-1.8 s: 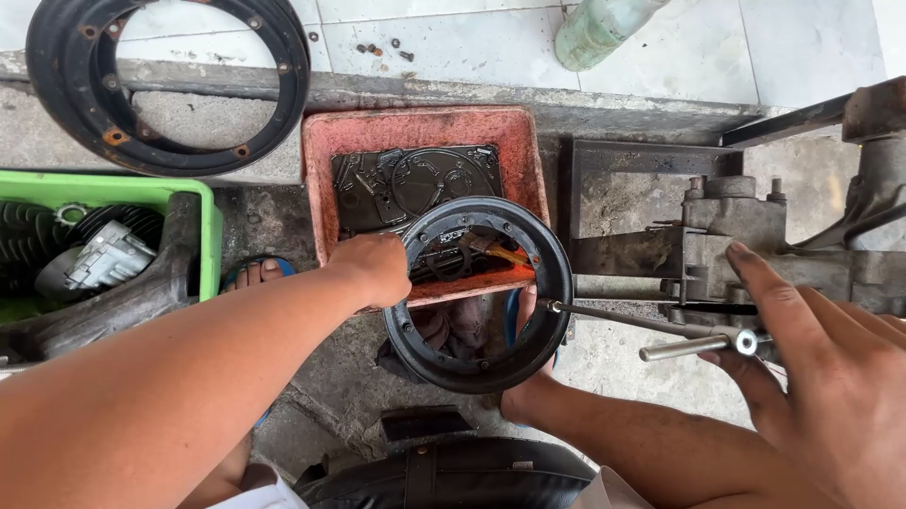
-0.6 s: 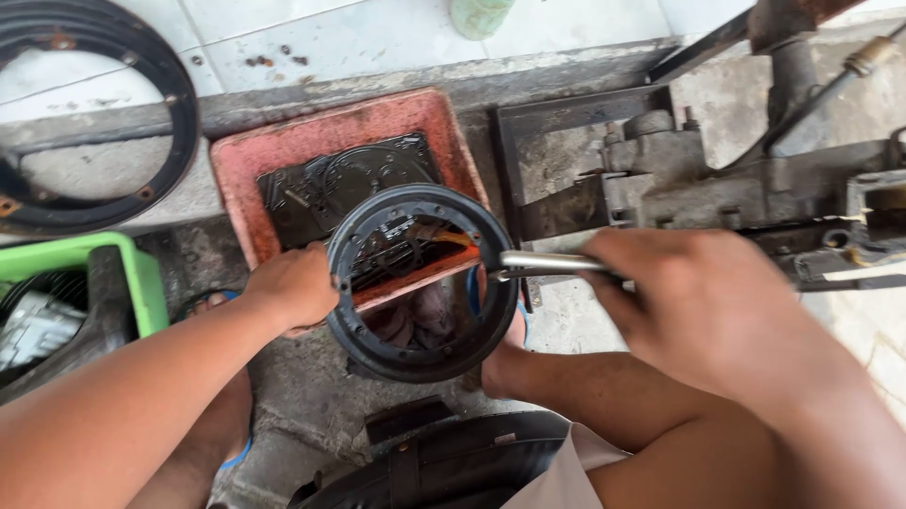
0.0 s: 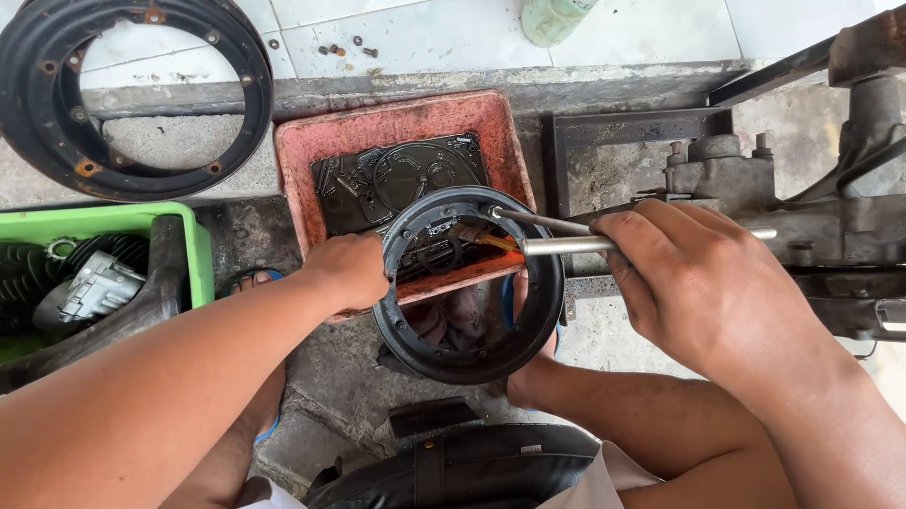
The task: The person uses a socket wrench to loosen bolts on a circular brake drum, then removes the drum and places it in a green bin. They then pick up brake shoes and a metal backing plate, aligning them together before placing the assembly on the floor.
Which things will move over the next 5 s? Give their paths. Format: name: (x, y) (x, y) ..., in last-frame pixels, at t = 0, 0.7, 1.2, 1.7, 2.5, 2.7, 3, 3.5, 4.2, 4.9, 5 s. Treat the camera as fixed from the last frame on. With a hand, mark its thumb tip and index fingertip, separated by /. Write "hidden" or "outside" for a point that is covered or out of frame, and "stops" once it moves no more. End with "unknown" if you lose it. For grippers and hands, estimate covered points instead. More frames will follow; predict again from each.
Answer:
metal T-handle socket wrench: (580, 230) (567, 225) (559, 251) (595, 238) (480, 259) (471, 253) (455, 252) (457, 237) (461, 224) (453, 255) (447, 255)
left hand: (371, 278)/(369, 273) (367, 279)/(367, 276) (388, 277)/(372, 260) (376, 286)/(379, 246) (378, 288)/(368, 293) (373, 285)/(368, 293) (371, 286)/(371, 292) (367, 284)/(366, 295) (374, 281)/(357, 285) (379, 281)/(360, 281) (372, 282)/(361, 279)
right hand: (613, 255)/(610, 230) (620, 254)/(590, 215) (564, 281)/(617, 302) (624, 217)/(657, 285) (539, 292)/(518, 276) (531, 280)/(509, 263) (520, 276)/(498, 262) (529, 254)/(502, 241) (515, 241)/(507, 213) (469, 240)/(458, 249) (467, 229)/(455, 254)

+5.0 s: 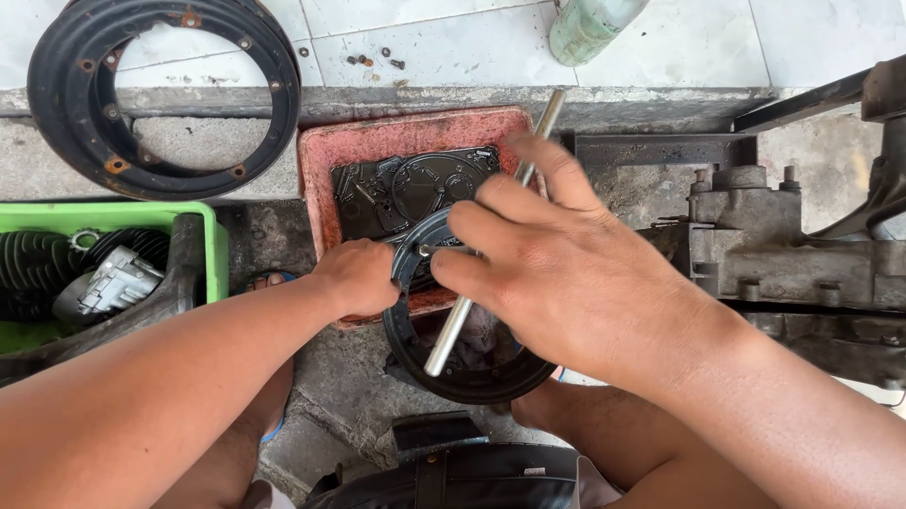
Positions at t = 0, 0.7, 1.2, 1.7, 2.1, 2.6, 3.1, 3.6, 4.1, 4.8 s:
black wheel rim with yellow paint marks: (471, 304) (472, 305) (448, 351) (449, 309) (447, 310) (442, 306) (353, 224) (346, 212) (362, 212) (358, 216)
metal T-handle socket wrench: (474, 276) (468, 261) (455, 238) (462, 214) (498, 193) (707, 310) (663, 211) (473, 253) (447, 194) (444, 199)
left hand: (388, 290)/(377, 287) (401, 283)/(384, 292) (395, 291)/(398, 272) (408, 246)/(382, 219) (389, 261)/(378, 252) (429, 293)/(408, 245) (303, 267)/(249, 228) (304, 238)/(267, 214) (311, 241)/(243, 196) (298, 246)/(251, 197)
right hand: (496, 250)/(483, 275) (476, 345)/(485, 279) (415, 274)/(489, 247) (457, 241)/(506, 201) (543, 176)/(545, 183) outside/(902, 337) outside/(825, 310) (572, 282)/(567, 294) (539, 215)/(537, 221) (542, 215)/(543, 220)

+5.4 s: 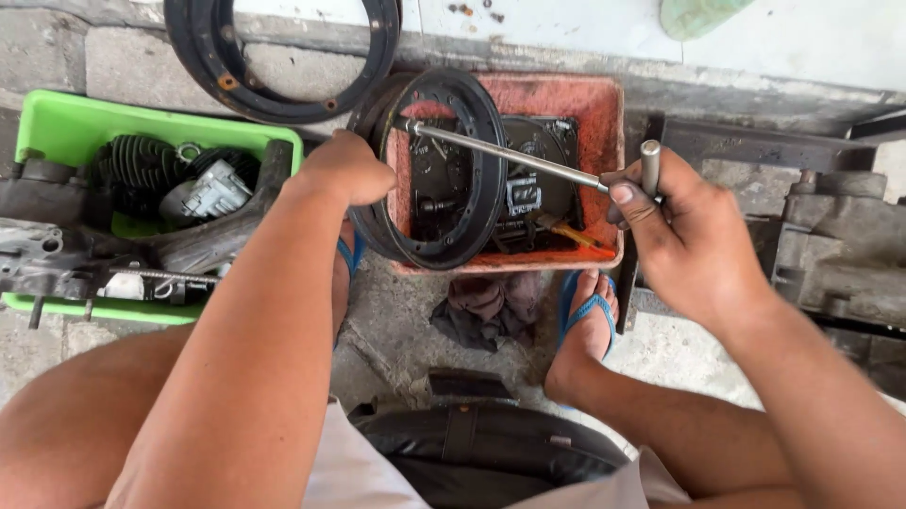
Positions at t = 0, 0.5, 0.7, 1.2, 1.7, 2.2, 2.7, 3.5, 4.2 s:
black wheel rim with yellow paint marks: (426, 168) (422, 173) (424, 172) (422, 173) (423, 172) (422, 173) (429, 176) (517, 161) (513, 127)
metal T-handle socket wrench: (521, 158) (519, 148) (517, 142) (527, 134) (506, 137) (515, 130) (538, 124) (722, 108) (700, 208)
left hand: (378, 182)/(338, 134) (390, 183)/(331, 132) (389, 182)/(332, 132) (386, 185)/(331, 138) (388, 187)/(332, 144) (372, 176)/(343, 156) (400, 136)/(354, 143) (484, 173)/(440, 118) (486, 207)/(457, 112)
right hand: (618, 193)/(617, 198) (637, 156)/(636, 165) (632, 150)/(646, 164) (640, 137)/(638, 148) (613, 163)/(614, 154) (605, 85)/(599, 125) (637, 73)/(670, 131) outside (785, 159)/(801, 158)

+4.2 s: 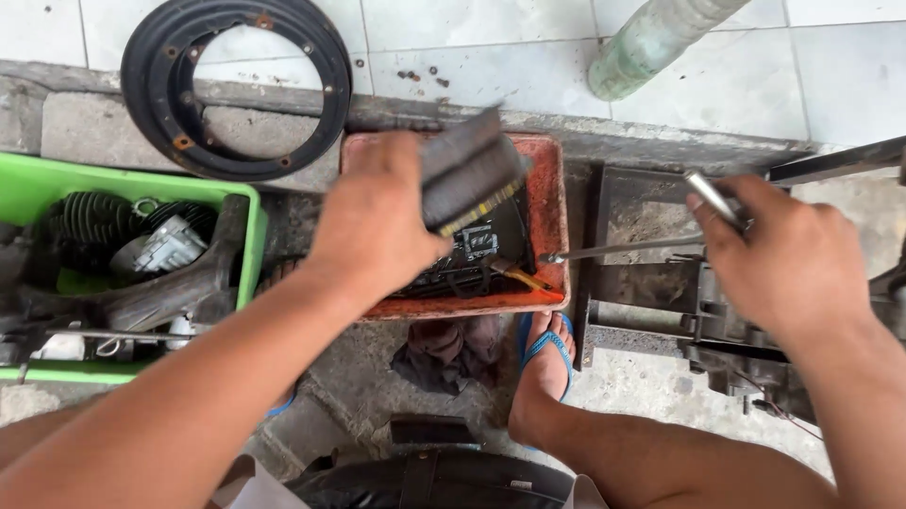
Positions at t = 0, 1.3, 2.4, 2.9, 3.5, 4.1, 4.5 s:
black wheel rim with yellow paint marks: (460, 177) (445, 283) (443, 283) (452, 238) (408, 206) (398, 182) (404, 179)
metal T-handle socket wrench: (634, 246) (608, 227) (673, 178) (631, 212) (666, 178) (487, 35) (490, 77)
left hand: (438, 249)/(408, 164) (410, 348)/(435, 340) (414, 347)/(454, 322) (453, 315)/(438, 237) (418, 224)/(344, 158) (409, 220)/(351, 158) (413, 227)/(356, 157)
right hand: (700, 203)/(714, 202) (640, 229)/(652, 209) (735, 146)/(747, 158) (659, 213)/(663, 223) (686, 178)/(697, 180) (518, 119)/(514, 112) (517, 148)/(508, 128)

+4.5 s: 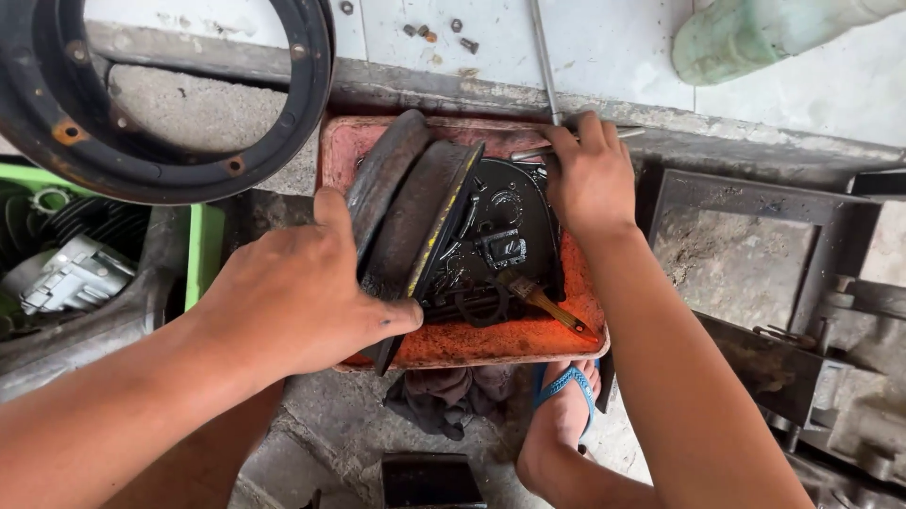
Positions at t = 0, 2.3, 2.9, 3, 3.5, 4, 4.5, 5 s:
black wheel rim with yellow paint marks: (408, 238) (251, 175) (266, 192) (264, 195) (255, 198) (264, 201) (303, 232) (311, 240)
small dark metal bit: hidden hidden hidden hidden hidden hidden (480, 205) (425, 179)
left hand: (422, 319)/(335, 195) (187, 221)/(85, 137) (270, 222)/(197, 148) (266, 224)/(189, 151) (249, 228)/(174, 161) (252, 229)/(181, 175) (284, 253)/(240, 207) (293, 264)/(251, 216)
right hand: (559, 157)/(548, 127) (435, 216)/(428, 206) (454, 211)/(450, 187) (449, 214)/(445, 188) (434, 224)/(439, 204) (441, 216)/(446, 207) (452, 204)/(460, 197) (409, 183)/(416, 169)

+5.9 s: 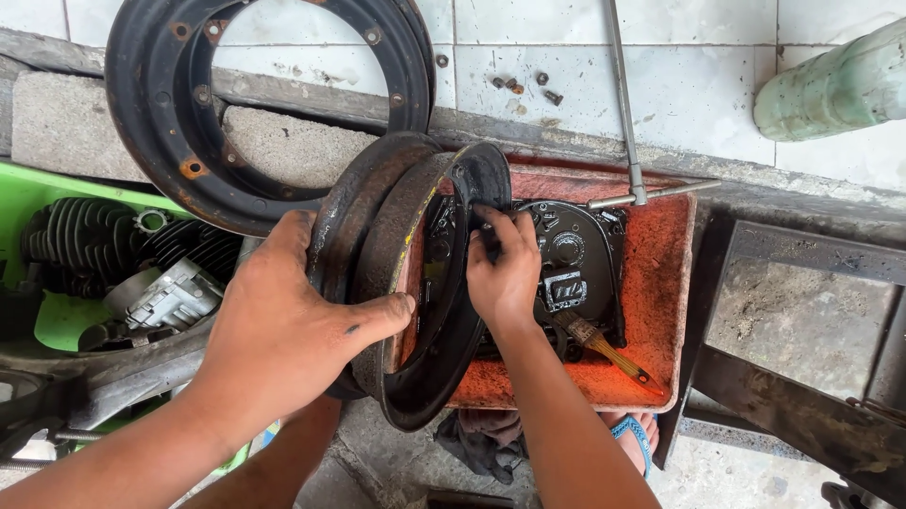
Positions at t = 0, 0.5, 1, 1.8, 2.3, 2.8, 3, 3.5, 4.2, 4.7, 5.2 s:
black wheel rim with yellow paint marks: (408, 279) (393, 276) (328, 241) (313, 229) (343, 244) (342, 242) (347, 241) (349, 245) (349, 253) (356, 253) (357, 253)
small dark metal bit: (484, 216) (571, 245) (531, 256) (531, 256) (531, 256) (531, 256) (531, 256) (531, 256) (531, 256) hidden hidden
thin dark metal punch: hidden hidden hidden hidden hidden hidden hidden hidden (548, 287) (463, 294) (440, 285)
left hand: (402, 302)/(355, 250) (369, 302)/(341, 242) (221, 310)/(252, 272) (202, 277)/(216, 253) (275, 265)/(237, 201) (280, 260)/(250, 189) (285, 258)/(254, 190) (289, 263)/(256, 191) (305, 258)/(276, 200) stops
right hand: (482, 235)/(478, 210) (556, 245)/(556, 225) (503, 304)/(499, 291) (515, 324)/(514, 335) (453, 334)/(434, 308) (449, 338)/(436, 313) (445, 337)/(434, 309) (452, 334)/(448, 302) (528, 299)/(527, 296) (458, 301)/(461, 286) (447, 304)/(443, 284)

